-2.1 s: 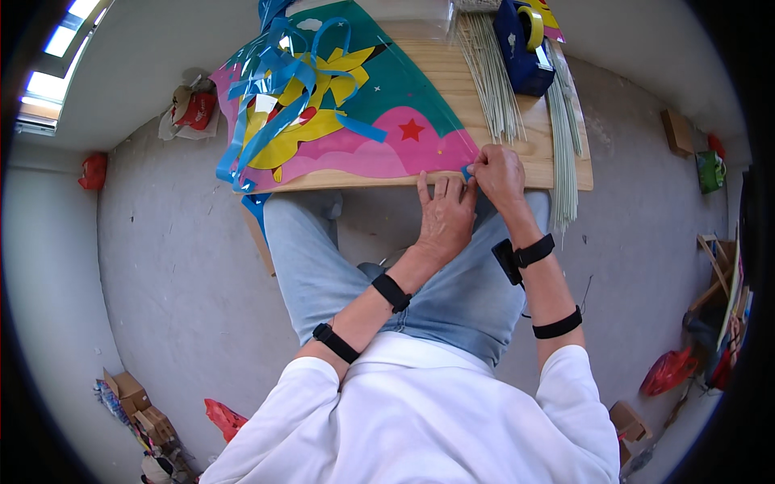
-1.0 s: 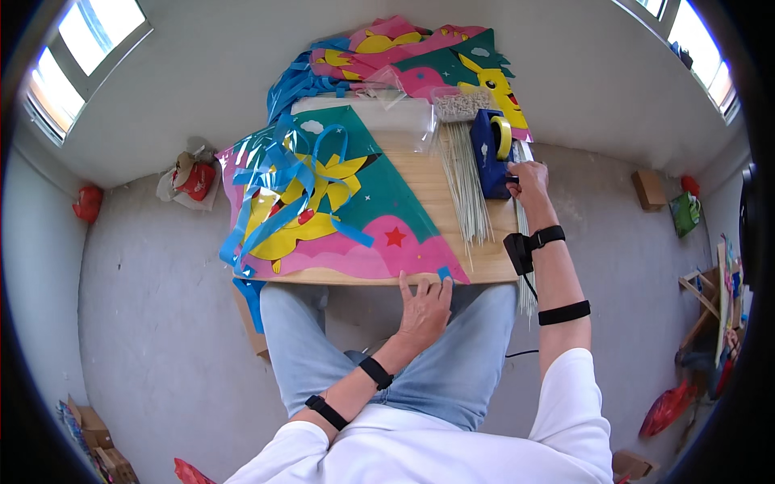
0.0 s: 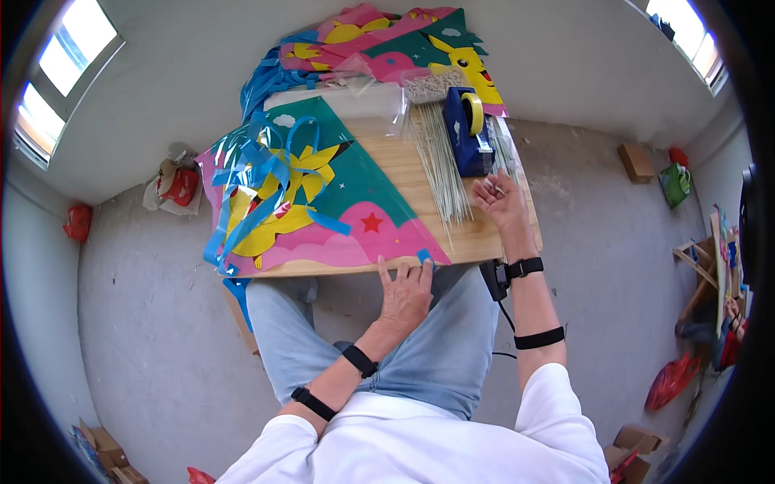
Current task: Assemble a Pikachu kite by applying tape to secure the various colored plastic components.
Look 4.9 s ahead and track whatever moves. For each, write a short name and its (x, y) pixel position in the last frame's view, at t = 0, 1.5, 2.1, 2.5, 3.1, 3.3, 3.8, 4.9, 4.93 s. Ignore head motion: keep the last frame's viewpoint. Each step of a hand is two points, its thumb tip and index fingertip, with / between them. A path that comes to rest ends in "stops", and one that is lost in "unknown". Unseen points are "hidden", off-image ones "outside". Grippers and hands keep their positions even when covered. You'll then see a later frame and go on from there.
blue plastic ribbon: (424, 255) (426, 255) (428, 256) (427, 255) (426, 252) (428, 250) (429, 250) (470, 253) (469, 253)
piece of clear tape: (494, 189) (419, 235) (413, 247) (415, 250) (422, 244) (428, 247) (429, 244) hidden hidden
left hand: (430, 295)/(428, 260) (425, 287)/(429, 259) (427, 283)/(431, 259) (428, 282)/(430, 257) (426, 284)/(429, 259) (430, 284)/(432, 259) (433, 285)/(432, 256) (272, 257)/(249, 242) (276, 254)/(252, 238)
right hand: (497, 172)/(493, 177) (433, 231)/(431, 231) (423, 237)/(421, 239) (418, 240)/(419, 240) (418, 227)/(424, 220) (424, 237)/(432, 230) (423, 229)/(432, 219) (480, 192)/(483, 187) (479, 192)/(482, 188)

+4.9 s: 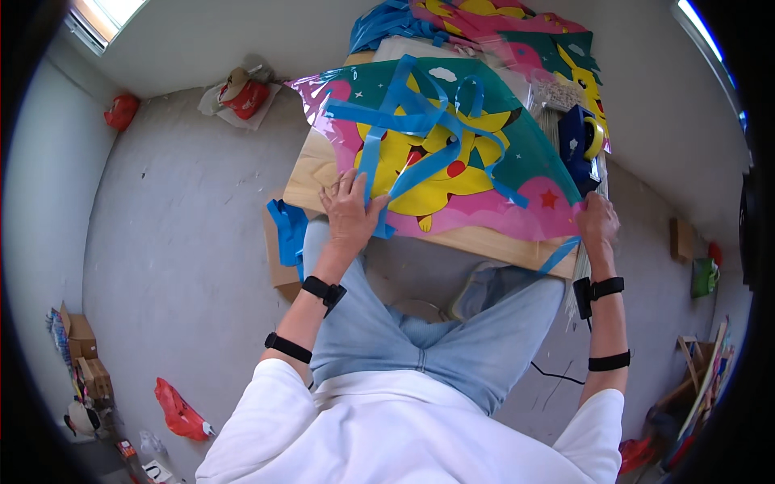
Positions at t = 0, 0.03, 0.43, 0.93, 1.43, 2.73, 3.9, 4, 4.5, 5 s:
Pikachu kite sheet: (442, 151) (444, 149) (429, 149) (490, 163) (491, 165) (483, 157) stops
blue plastic ribbon: (509, 192) (509, 192) (500, 196) (399, 172) (478, 300) (358, 251) (353, 273) (359, 274) (343, 272) (347, 272)
blue plastic ribbon: (557, 257) (556, 256) (549, 258) (587, 262) hidden hidden hidden hidden hidden hidden
left hand: (384, 196)/(364, 172) (390, 195)/(371, 170) (495, 202)/(492, 174) (351, 182)/(360, 167) (468, 291)/(488, 283) (327, 244)/(329, 238) (315, 311)/(322, 307) (309, 294)/(312, 288) (327, 254)/(325, 261) (331, 255)/(326, 257)
right hand: (584, 209)/(586, 206) (583, 209)/(585, 206) (572, 218)/(573, 216) (633, 227)/(636, 226) (565, 189)/(570, 187) (377, 256)/(376, 262) (374, 214)/(365, 221) (353, 235)/(347, 243) (330, 279)/(331, 284) (338, 279)/(336, 285)

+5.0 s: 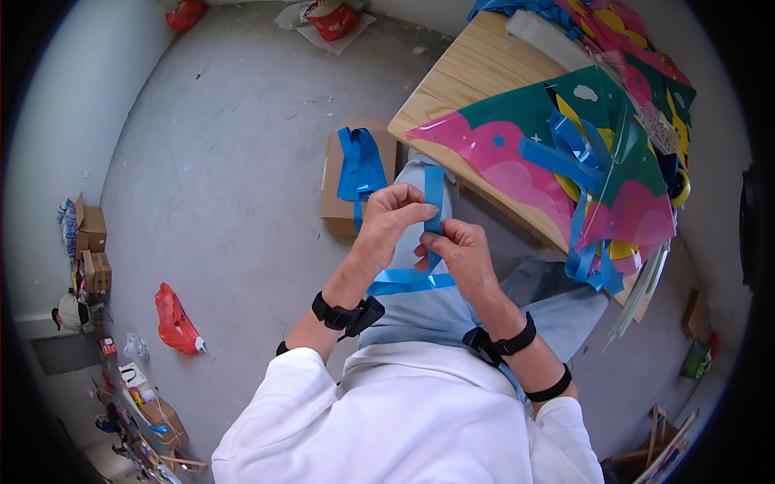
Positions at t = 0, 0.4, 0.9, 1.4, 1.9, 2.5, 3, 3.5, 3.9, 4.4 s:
blue plastic ribbon: (434, 230) (434, 252) (424, 243) (381, 222) (385, 213) (386, 211) (399, 284) stops
left hand: (431, 208)/(424, 209) (432, 229)/(435, 227) (425, 193)/(423, 191) (422, 155)/(420, 159) (421, 148)/(415, 152) (421, 146)/(411, 147) (422, 159)/(431, 142) (422, 160)/(430, 141) (418, 162)/(430, 143) (422, 167)/(433, 145)
right hand: (426, 236)/(422, 242) (441, 221)/(431, 219) (430, 228)/(428, 226) (450, 196)/(453, 185) (436, 178)/(438, 158) (427, 171)/(435, 149) (433, 168)/(436, 150) (433, 169)/(436, 149) (438, 168)/(439, 142) (442, 169)/(440, 144)

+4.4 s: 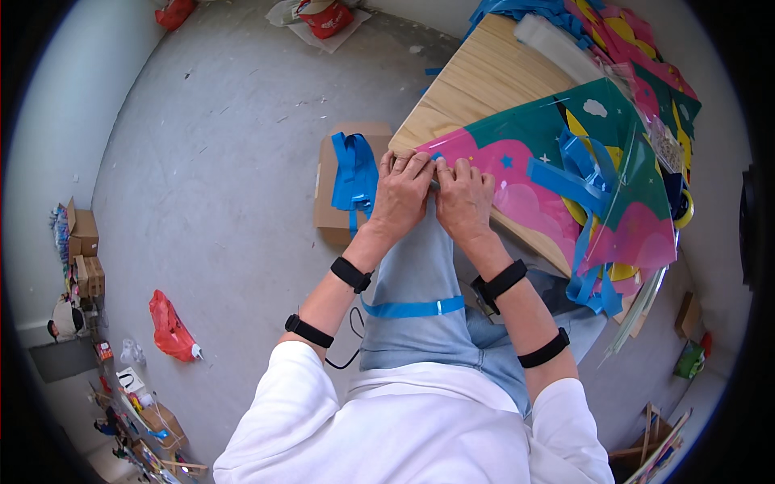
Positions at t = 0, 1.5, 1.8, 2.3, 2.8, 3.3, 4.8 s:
blue plastic ribbon: (400, 310) (369, 290) (369, 291) (375, 288) stops
left hand: (424, 186)/(436, 163) (405, 182)/(415, 158) stops
right hand: (444, 187)/(443, 161) (660, 259)/(654, 260) (620, 240)/(623, 239) (668, 257)/(665, 263) (667, 247)/(663, 253) (670, 234)/(668, 236) (661, 244)/(661, 242)

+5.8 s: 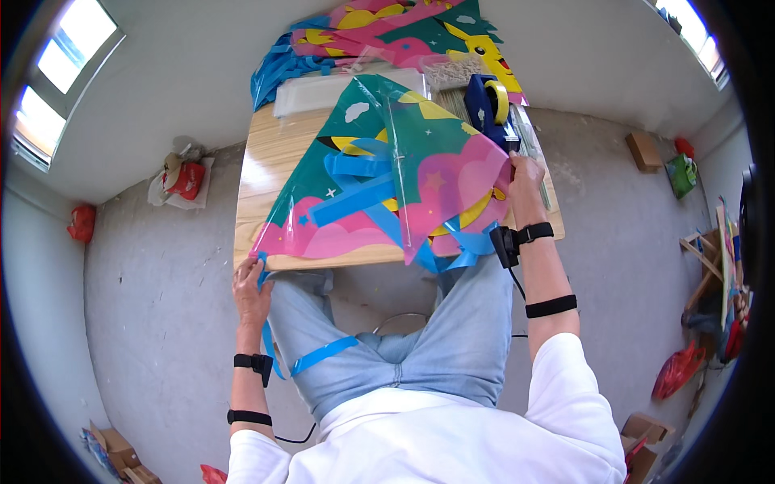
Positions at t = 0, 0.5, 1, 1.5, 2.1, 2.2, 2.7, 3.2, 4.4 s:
blue plastic ribbon: (297, 368) (306, 364) (314, 365) (311, 367) (308, 369) (308, 369) (307, 369) (307, 369) (308, 360)
piece of clear tape: (512, 148) (527, 147) (297, 220) (279, 243) (282, 243) (283, 243) (283, 244) (283, 244) hidden
left hand: (267, 285)/(261, 262) (275, 280)/(268, 259) (280, 278)/(272, 256) (285, 276)/(273, 257) (285, 276)/(274, 258) (283, 275)/(276, 259) (281, 273)/(279, 262) (280, 273)/(277, 262) (271, 274)/(260, 255)
right hand: (511, 150)/(513, 150) (532, 148)/(533, 148) (301, 215)/(305, 213) (284, 241)/(284, 238) (288, 241)/(285, 236) (288, 240)/(285, 236) (285, 236)/(288, 229) (282, 238)/(286, 228) (424, 190)/(429, 188)

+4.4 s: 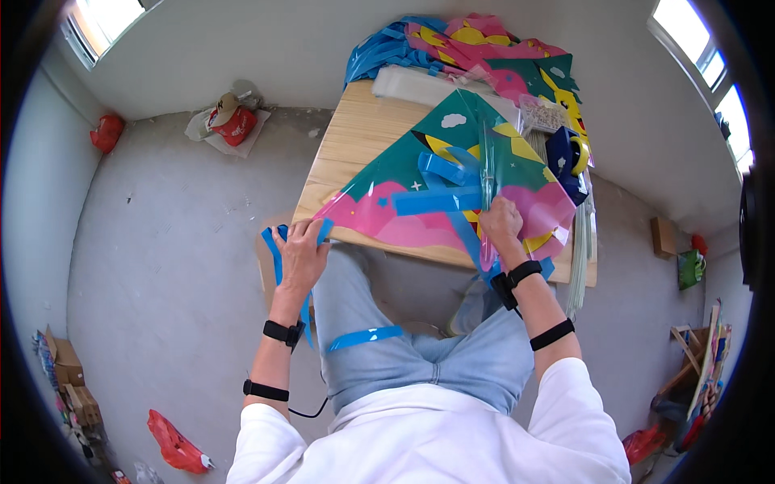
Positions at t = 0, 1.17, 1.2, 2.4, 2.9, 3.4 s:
Pikachu kite sheet: (466, 188) (414, 238) (398, 245) (439, 329) (457, 318) (470, 322)
blue plastic ribbon: (339, 342) (372, 417) (364, 415) (344, 448) stops
left hand: (324, 246)/(319, 223) (174, 101)/(188, 58) (146, 120)/(159, 69) (546, 142)/(539, 59) (527, 138)/(521, 83) (510, 105)/(511, 54)
right hand: (489, 211)/(493, 210) (627, 270)/(623, 258) (609, 263)/(605, 253) (484, 237)/(510, 242) (496, 233)/(509, 234) (518, 227)/(523, 237)

